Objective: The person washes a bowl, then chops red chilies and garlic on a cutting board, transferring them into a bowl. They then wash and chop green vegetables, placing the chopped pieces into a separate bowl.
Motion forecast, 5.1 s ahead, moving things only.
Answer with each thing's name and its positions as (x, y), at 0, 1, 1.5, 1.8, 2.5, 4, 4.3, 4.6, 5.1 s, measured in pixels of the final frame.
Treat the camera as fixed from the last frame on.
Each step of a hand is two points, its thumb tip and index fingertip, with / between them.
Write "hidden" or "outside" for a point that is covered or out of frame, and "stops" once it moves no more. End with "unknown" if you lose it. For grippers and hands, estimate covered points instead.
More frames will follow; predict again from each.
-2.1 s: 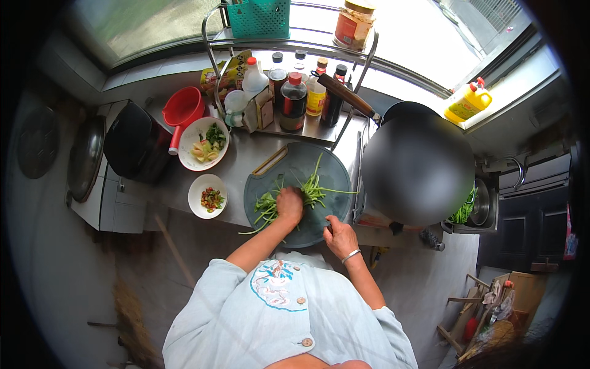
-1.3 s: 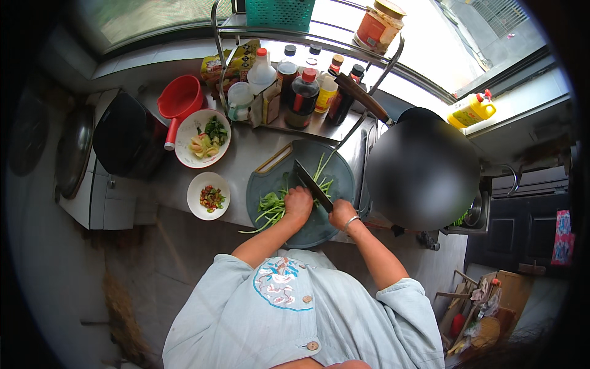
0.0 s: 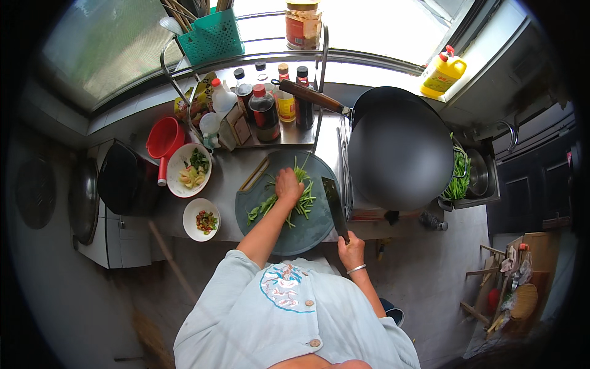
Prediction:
cleaver with wooden handle: (335, 207) (302, 198) (298, 190) (328, 194) (320, 207) (297, 194) (292, 191) (301, 191) (296, 206)
bunch of green vegetable stalks: (289, 196) (279, 215) (278, 215) (281, 203) (279, 205) (285, 210) (283, 207) (281, 208) (288, 207)
left hand: (300, 184)/(290, 175) (294, 217)/(289, 204) (295, 213)/(290, 202) (300, 194)/(294, 182) (306, 204)/(296, 187) (297, 211)/(293, 206) (297, 208)/(293, 204) (301, 223)/(284, 191) (293, 222)/(284, 203)
right hand: (341, 237)/(343, 236) (322, 221)/(325, 221) (318, 214)/(320, 213) (337, 223)/(340, 223) (332, 234)/(338, 233) (318, 217)/(321, 218) (315, 216)/(318, 214) (318, 216)/(320, 214) (316, 233)/(321, 233)

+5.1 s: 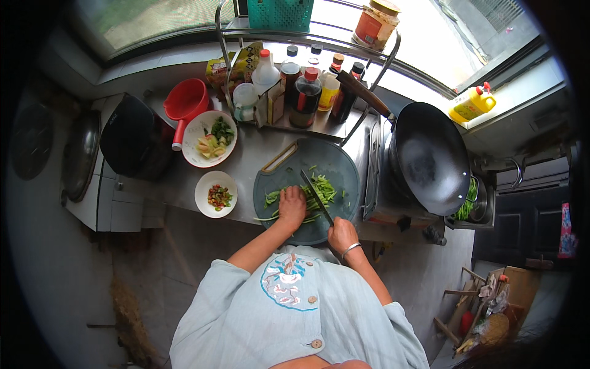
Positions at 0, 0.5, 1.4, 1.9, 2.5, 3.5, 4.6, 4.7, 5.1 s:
cleaver with wooden handle: (316, 196) (308, 185) (309, 200) (301, 194) (308, 198) (301, 192) (301, 193) (303, 197) (296, 216)
left hand: (306, 211)/(301, 190) (306, 204)/(304, 198) (297, 205)/(294, 194) (298, 209)/(296, 204) (287, 213)/(265, 187) (295, 213)/(295, 205) (295, 212)/(295, 205) (294, 215)/(293, 206) (288, 219)/(290, 217)
right hand: (332, 226)/(336, 228) (324, 215)/(327, 216) (325, 231)/(327, 230) (316, 220)/(318, 221) (322, 231)/(324, 228) (312, 221)/(314, 219) (311, 224)/(314, 222) (314, 229)/(317, 226) (314, 240)/(316, 238)

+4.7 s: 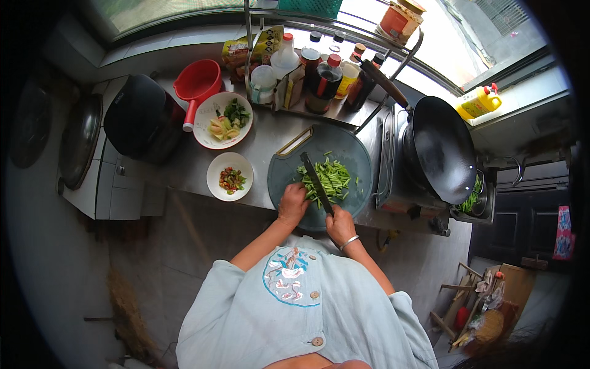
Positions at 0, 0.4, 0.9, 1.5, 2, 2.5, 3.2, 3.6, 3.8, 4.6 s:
cleaver with wooden handle: (316, 183) (308, 202) (313, 187) (305, 197) (355, 194) (302, 210) (366, 192) (355, 191) (353, 199) (344, 215)
left hand: (307, 201)/(306, 192) (300, 205)/(301, 203) (298, 204)/(298, 199) (297, 207)/(300, 204) (289, 198)/(287, 195) (287, 207)/(288, 205) (305, 207)/(294, 178) (319, 208)/(313, 171) (324, 211)/(322, 174) (350, 207)/(347, 188)
right hand: (328, 215)/(330, 212) (326, 226)/(329, 224) (328, 219)/(330, 216) (323, 222)/(326, 220) (358, 224)/(361, 226) (323, 231)/(326, 228) (363, 220)/(367, 221) (356, 217)/(358, 221) (348, 222)/(350, 227) (339, 233)/(343, 236)

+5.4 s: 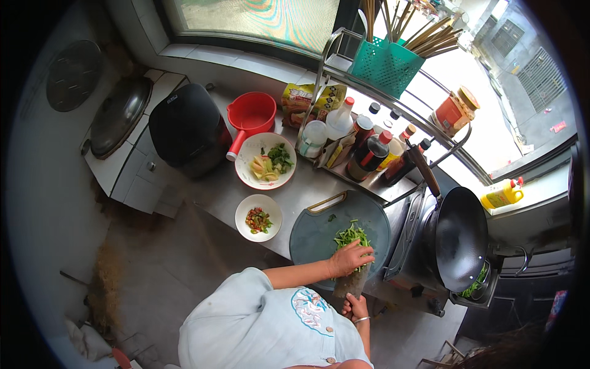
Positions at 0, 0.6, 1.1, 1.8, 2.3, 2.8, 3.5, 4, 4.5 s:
cleaver with wooden handle: (352, 279) (349, 280) (347, 282) (346, 282) (346, 279) (342, 292) (337, 271) (273, 202) (281, 200)
bunch of green vegetable stalks: (353, 244) (351, 251) (352, 252) (352, 251) (359, 244) (358, 244) (349, 230) (268, 165) (270, 169)
pale yellow ginger slices: (264, 168) (266, 163) (263, 148) stops
left hand: (363, 261)/(369, 257) (271, 175)/(271, 176) (273, 167)/(276, 168) (336, 231)/(345, 209) (345, 284)/(359, 266) (362, 281)/(366, 268) (357, 253)/(359, 238) (287, 176)/(284, 167) (283, 168)/(280, 163)
right hand: (347, 295)/(349, 298) (343, 294)/(345, 297) (342, 294)/(344, 297) (338, 294)/(339, 298) (334, 293)/(335, 295) (334, 300)/(336, 303) (330, 282)/(333, 285) (273, 213)/(278, 215) (286, 220)/(290, 222)

